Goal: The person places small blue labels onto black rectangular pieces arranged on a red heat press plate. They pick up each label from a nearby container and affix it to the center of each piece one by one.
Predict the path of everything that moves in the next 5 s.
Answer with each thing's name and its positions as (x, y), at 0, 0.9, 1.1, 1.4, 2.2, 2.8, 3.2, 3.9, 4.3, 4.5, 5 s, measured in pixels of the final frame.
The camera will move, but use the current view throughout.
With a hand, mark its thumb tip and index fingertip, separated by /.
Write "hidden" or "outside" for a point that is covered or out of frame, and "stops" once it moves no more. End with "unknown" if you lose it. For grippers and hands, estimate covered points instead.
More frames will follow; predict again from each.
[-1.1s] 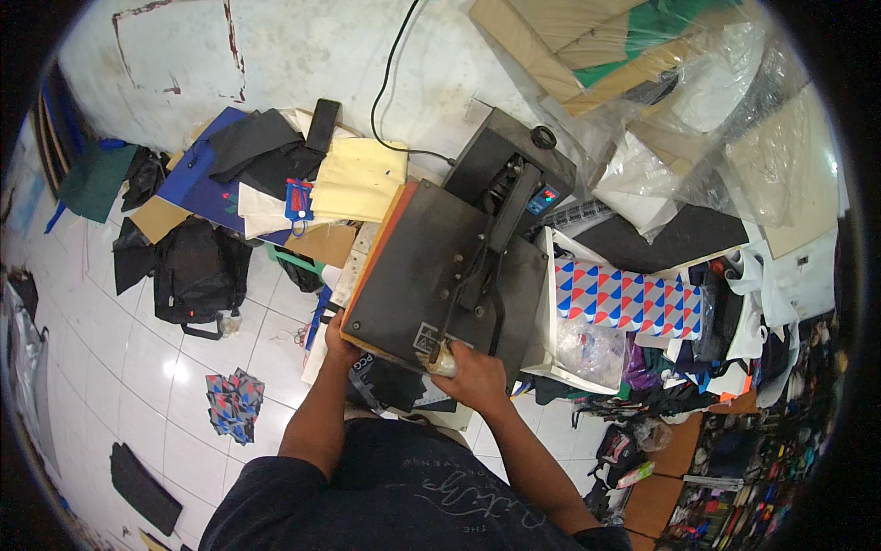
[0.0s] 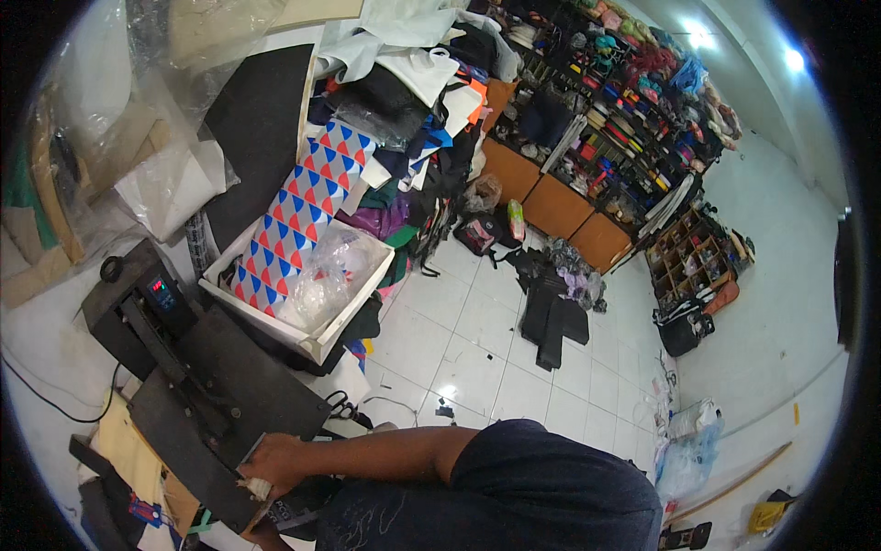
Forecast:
dark gray heat press lid with lever handle: (220, 410) (212, 421) (213, 427) (214, 436) (218, 439) (209, 446) (217, 427) (194, 286) (191, 275) (186, 281) (174, 376)
left hand: (242, 515)/(228, 499) (236, 518)/(234, 502) (240, 513)/(238, 499) (236, 506)/(237, 493) (250, 495)/(254, 485) (238, 509)/(253, 503) (251, 524)/(260, 518) outside outside outside outside
right hand: (280, 494)/(250, 470) (285, 490)/(270, 465) (289, 484)/(271, 458) (292, 472)/(273, 452) (290, 461)/(277, 445) (266, 460)/(246, 442) (211, 403)/(183, 373) (76, 129)/(85, 91) (70, 134)/(71, 74) (64, 135)/(66, 79) (276, 436)/(274, 430)

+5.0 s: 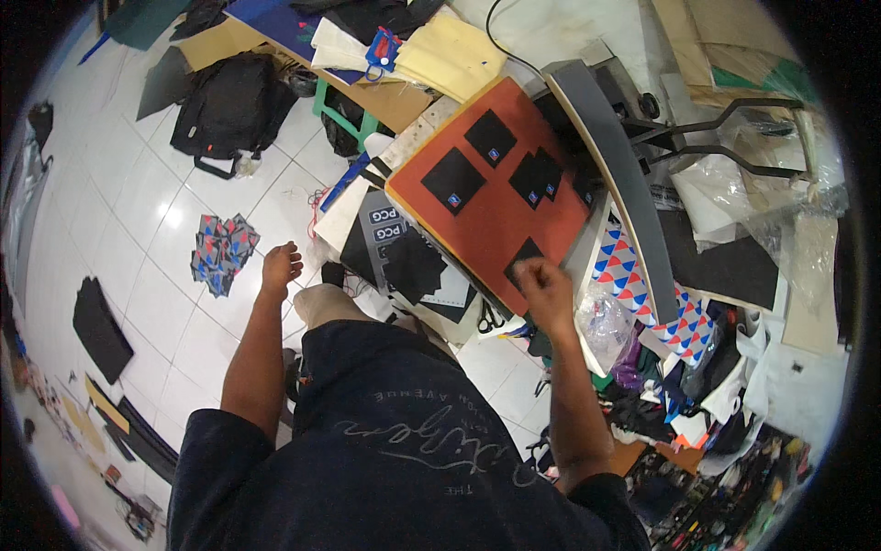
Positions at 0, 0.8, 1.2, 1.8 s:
black rectangular fabric piece with blue label: hidden (569, 175) (558, 206) (481, 226)
left hand: (291, 245)/(296, 249) (331, 424)/(335, 433) (327, 367)/(327, 370) (284, 180)/(275, 178)
right hand: (525, 274)/(527, 270) (581, 183)/(586, 185) (582, 210)/(584, 209) (515, 245)/(521, 246)

